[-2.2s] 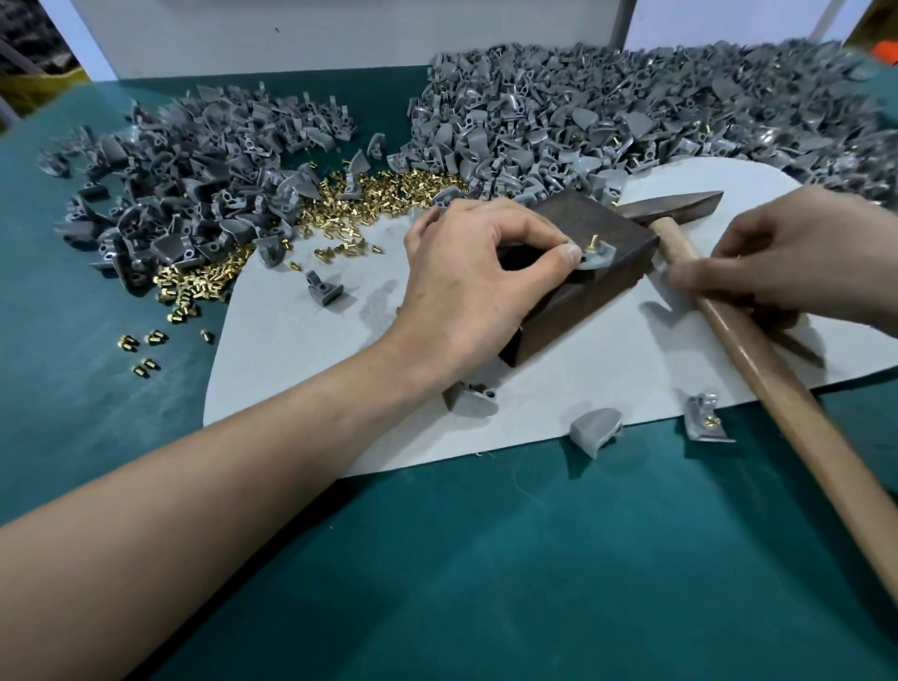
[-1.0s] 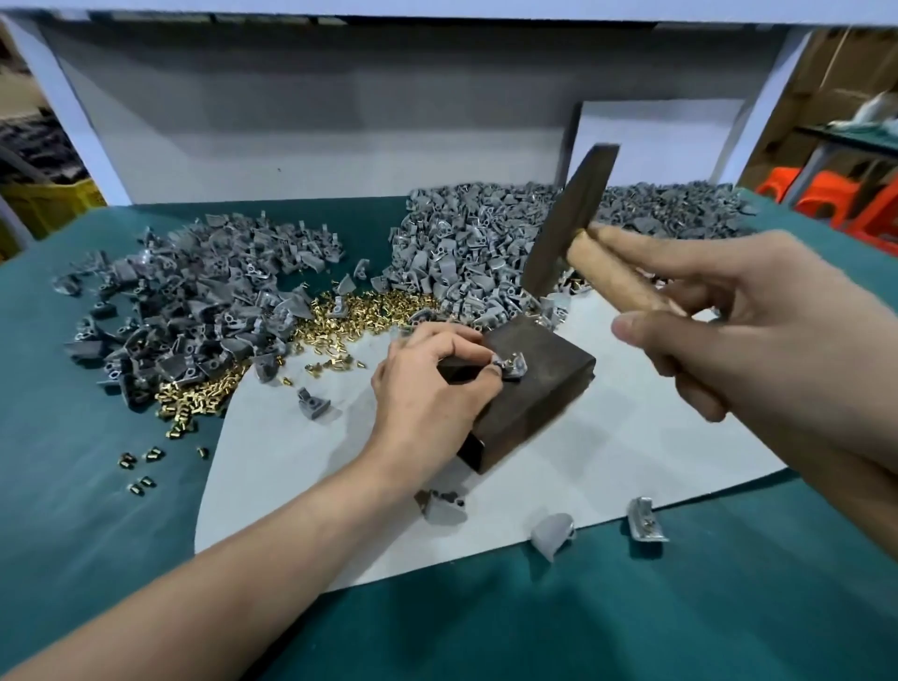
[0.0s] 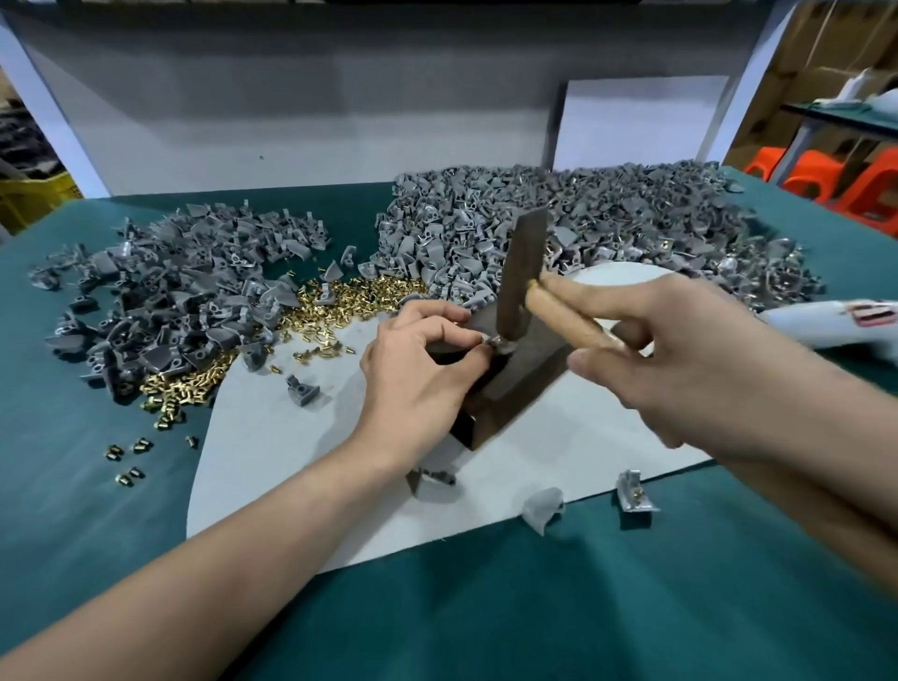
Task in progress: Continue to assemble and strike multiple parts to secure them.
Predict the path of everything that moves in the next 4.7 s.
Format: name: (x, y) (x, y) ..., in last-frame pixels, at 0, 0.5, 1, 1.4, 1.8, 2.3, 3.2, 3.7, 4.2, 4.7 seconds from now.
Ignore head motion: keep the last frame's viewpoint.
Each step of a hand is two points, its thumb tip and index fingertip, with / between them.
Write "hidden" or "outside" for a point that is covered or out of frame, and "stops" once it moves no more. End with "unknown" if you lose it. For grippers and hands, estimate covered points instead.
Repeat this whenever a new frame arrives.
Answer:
wooden-handled hammer: hidden (630, 313) (560, 324) (514, 314) (474, 298) hidden (733, 404) (700, 292) (699, 316) (699, 316)
gray plastic part with brass pin: (501, 345) (504, 340) (506, 338) (497, 335) (502, 343) (499, 348) (496, 186) hidden hidden hidden
left hand: (489, 342)/(492, 347) (497, 340)/(495, 344) (496, 338)/(495, 346) (486, 339)/(482, 342) (490, 345)/(485, 355) (492, 345)/(492, 353) (493, 184)/(499, 204) (301, 287)/(311, 290) (278, 235)/(321, 244) (326, 338)/(326, 346)
right hand: (561, 339)/(507, 259) (629, 298)/(598, 256) (612, 330)/(566, 303) (605, 357)/(557, 287) (575, 323)/(532, 241) (559, 340)/(498, 288) (621, 342)/(627, 302) (596, 359)/(603, 337) (597, 357)/(604, 327) (587, 373)/(592, 332)

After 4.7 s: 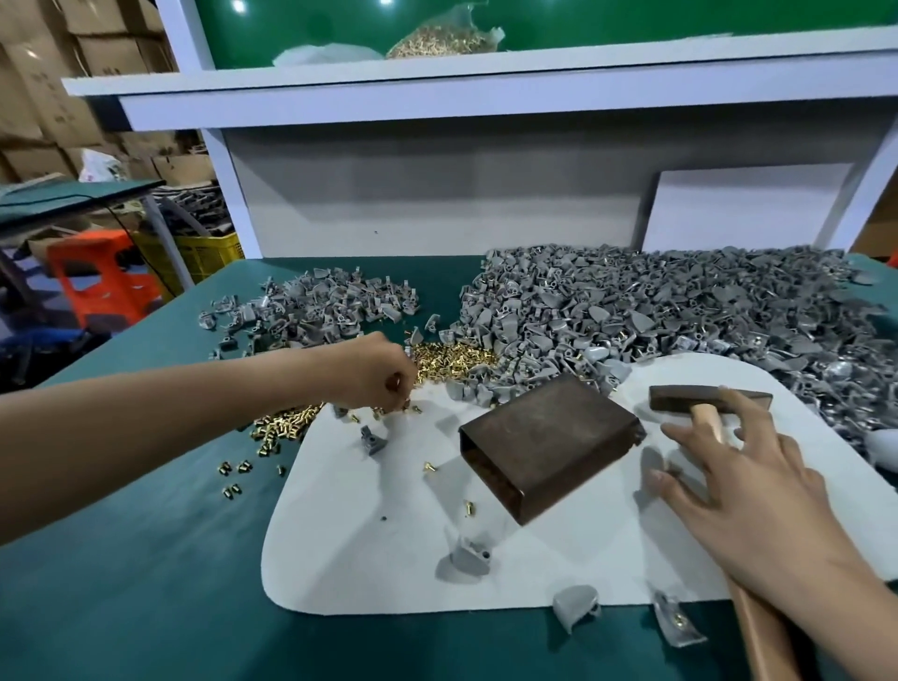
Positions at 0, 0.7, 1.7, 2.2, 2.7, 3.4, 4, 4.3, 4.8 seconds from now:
gray plastic part: hidden hidden hidden (564, 414) (562, 437) hidden hidden hidden hidden
small brass pin: hidden hidden (635, 482) (636, 465) (636, 447) (636, 445) (643, 427) (647, 428) (648, 436)
left hand: (399, 397)/(398, 404) (494, 379)/(494, 382) (595, 426)/(591, 401) (569, 414)/(588, 398) (586, 414)/(577, 390) (641, 435)/(627, 422) (640, 446)/(649, 427) (642, 436)/(658, 415) (637, 430)/(641, 423)
right hand: (646, 470)/(657, 426) (634, 423)/(632, 389) (727, 448)/(699, 440) (625, 506)/(614, 504) (631, 467)/(618, 445) (649, 459)/(637, 418) (671, 455)/(670, 423) (665, 447)/(658, 409) (670, 448)/(662, 413)

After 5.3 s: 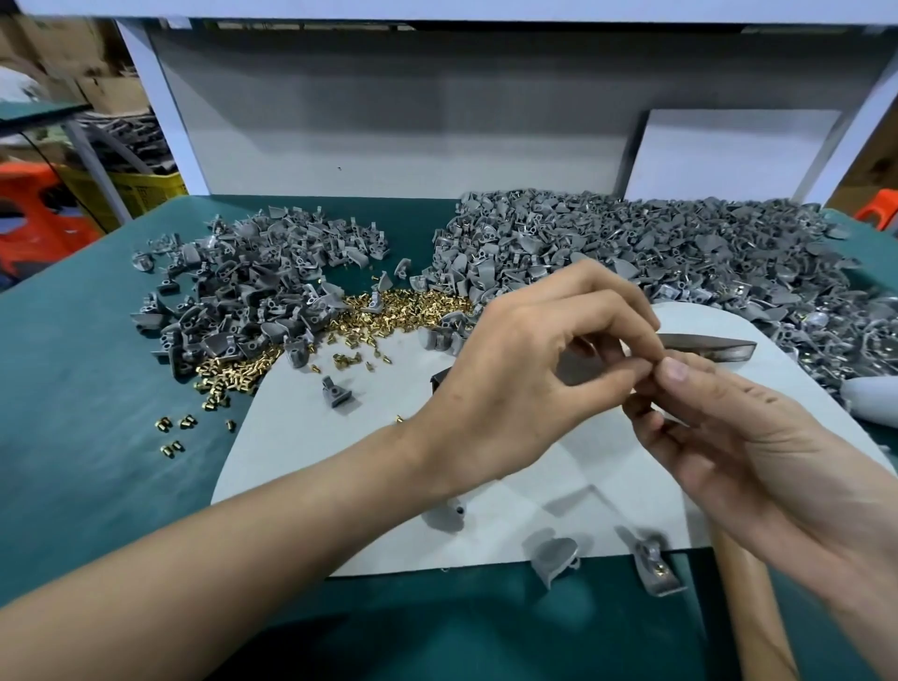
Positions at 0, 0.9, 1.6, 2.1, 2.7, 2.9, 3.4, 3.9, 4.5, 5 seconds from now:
gray plastic part: hidden (540, 392) (554, 405) (553, 406) (552, 408) (552, 406) (551, 407) (552, 408) (555, 405) (548, 396)
small brass pin: (655, 365) (540, 383) (550, 392) (548, 396) (547, 397) (546, 396) (546, 397) (547, 397) (550, 393) (540, 387)
left hand: (635, 362)/(639, 357) (527, 382)/(541, 358) (546, 385)/(541, 387) (541, 385)/(535, 391) (542, 387)/(535, 393) (542, 386)/(535, 392) (542, 386)/(533, 392) (540, 386)/(529, 393) (541, 388)/(531, 394) (534, 381)/(523, 391)
right hand: (680, 383)/(650, 362) (538, 378)/(546, 390) (551, 392)/(553, 402) (548, 388)/(553, 398) (549, 390)/(553, 400) (546, 388)/(551, 398) (548, 390)/(550, 400) (544, 391)/(554, 403) (563, 374)/(551, 398) (626, 385)/(673, 417)

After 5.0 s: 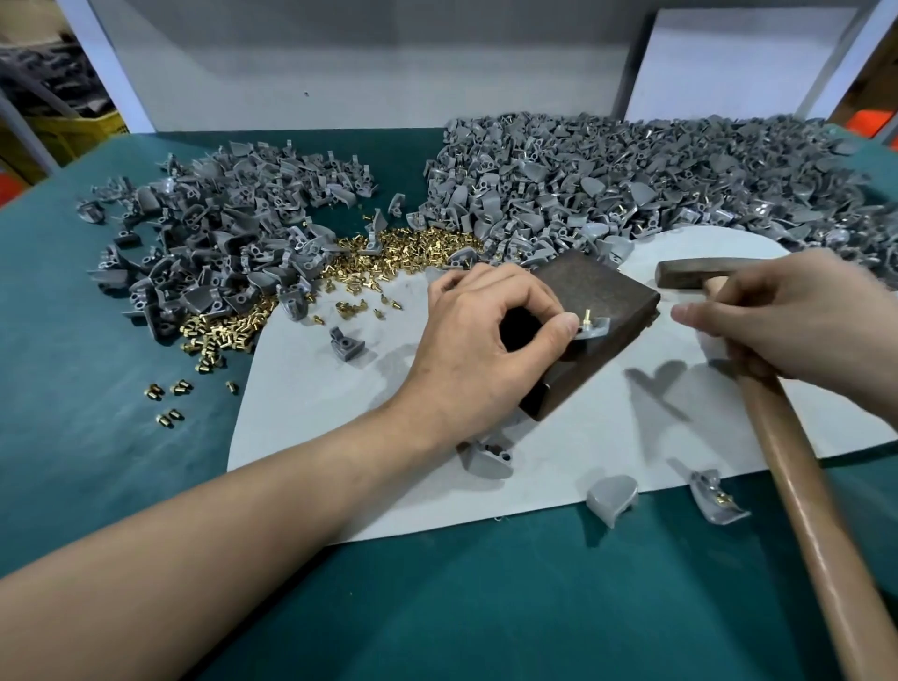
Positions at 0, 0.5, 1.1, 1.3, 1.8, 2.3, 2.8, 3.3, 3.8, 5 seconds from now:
wooden-handled hammer: (783, 442) (825, 353) (778, 235) (832, 187) (861, 168) (723, 271) (772, 293) (743, 273) (718, 250) (861, 308)
gray plastic part: (592, 329) (581, 320) (574, 318) (573, 318) (571, 319) (572, 317) (576, 318) (571, 317) (573, 322) (628, 24)
small brass pin: (586, 319) (577, 311) (570, 313) (571, 312) (570, 312) (569, 311) (573, 308) (572, 305) (572, 316) hidden
left hand: (575, 314)/(563, 326) (565, 314)/(557, 316) (556, 315)/(552, 315) (556, 316)/(554, 320) (553, 316)/(555, 323) (555, 318)/(558, 327) (553, 311)/(555, 324) (553, 306)/(555, 317) (560, 316)/(557, 318) outside
right hand: (663, 313)/(714, 343) (725, 338)/(717, 344) (710, 257)/(684, 204) (717, 239)/(686, 189) (712, 233)/(690, 192) (661, 295)/(624, 276) (736, 298)/(707, 261) (842, 280)/(682, 258) (819, 261)/(657, 269) (738, 295)/(727, 274)

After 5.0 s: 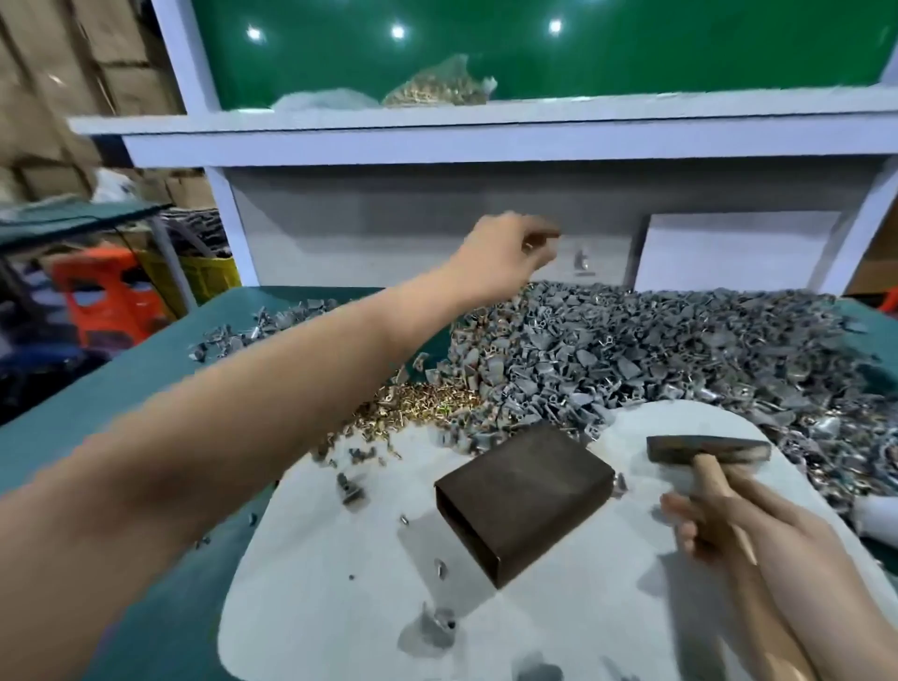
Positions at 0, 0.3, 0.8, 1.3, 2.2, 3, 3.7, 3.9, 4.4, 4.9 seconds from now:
wooden-handled hammer: (730, 534) (719, 529) (729, 655) stops
gray plastic part: hidden hidden hidden hidden (537, 482) (513, 496) (513, 496) (513, 496) (513, 496) (555, 505)
small brass pin: hidden hidden hidden hidden hidden hidden (647, 461) (665, 493) (630, 504) (625, 514)
left hand: (552, 246)/(556, 237) (371, 391)/(369, 390) (343, 375)/(359, 384) (347, 389)/(346, 385) (530, 476)/(536, 469) (392, 424)/(417, 419) (637, 451)/(643, 394) (657, 474)/(665, 423) (530, 438)/(521, 435) (537, 500)/(551, 488)
right hand: (691, 485)/(686, 461) (690, 465)/(690, 453) (689, 484)/(689, 463) (691, 480)/(694, 456) (699, 482)/(688, 465) (702, 485)/(685, 464) (661, 494)/(656, 451) (676, 492)/(665, 468) (627, 506)/(637, 513) (622, 517)/(633, 515)

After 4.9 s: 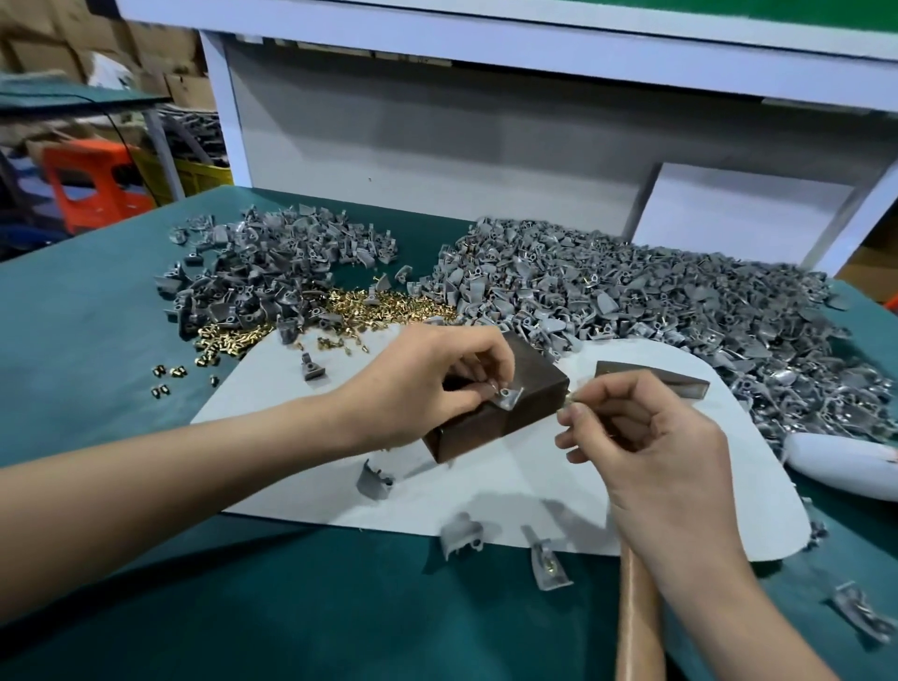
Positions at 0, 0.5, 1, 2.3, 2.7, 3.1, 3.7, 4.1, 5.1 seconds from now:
gray plastic part: (505, 396) (508, 403) (500, 370) (486, 385) stops
small brass pin: (567, 403) (515, 376) (504, 358) (486, 370) (484, 380) (487, 381) stops
left hand: (489, 392)/(503, 381) (504, 392)/(506, 380) (496, 364)/(497, 356) (482, 379)/(487, 371) (483, 378)/(487, 371) (484, 379)/(487, 375) (489, 373)/(488, 377) stops
right hand: (564, 409)/(573, 400) (516, 381)/(516, 381) (505, 362)/(501, 359) (484, 368)/(483, 371) (484, 373)/(481, 379) (486, 376)/(486, 380) (492, 372)/(496, 385) (490, 372)/(493, 385) (489, 378)/(492, 388)

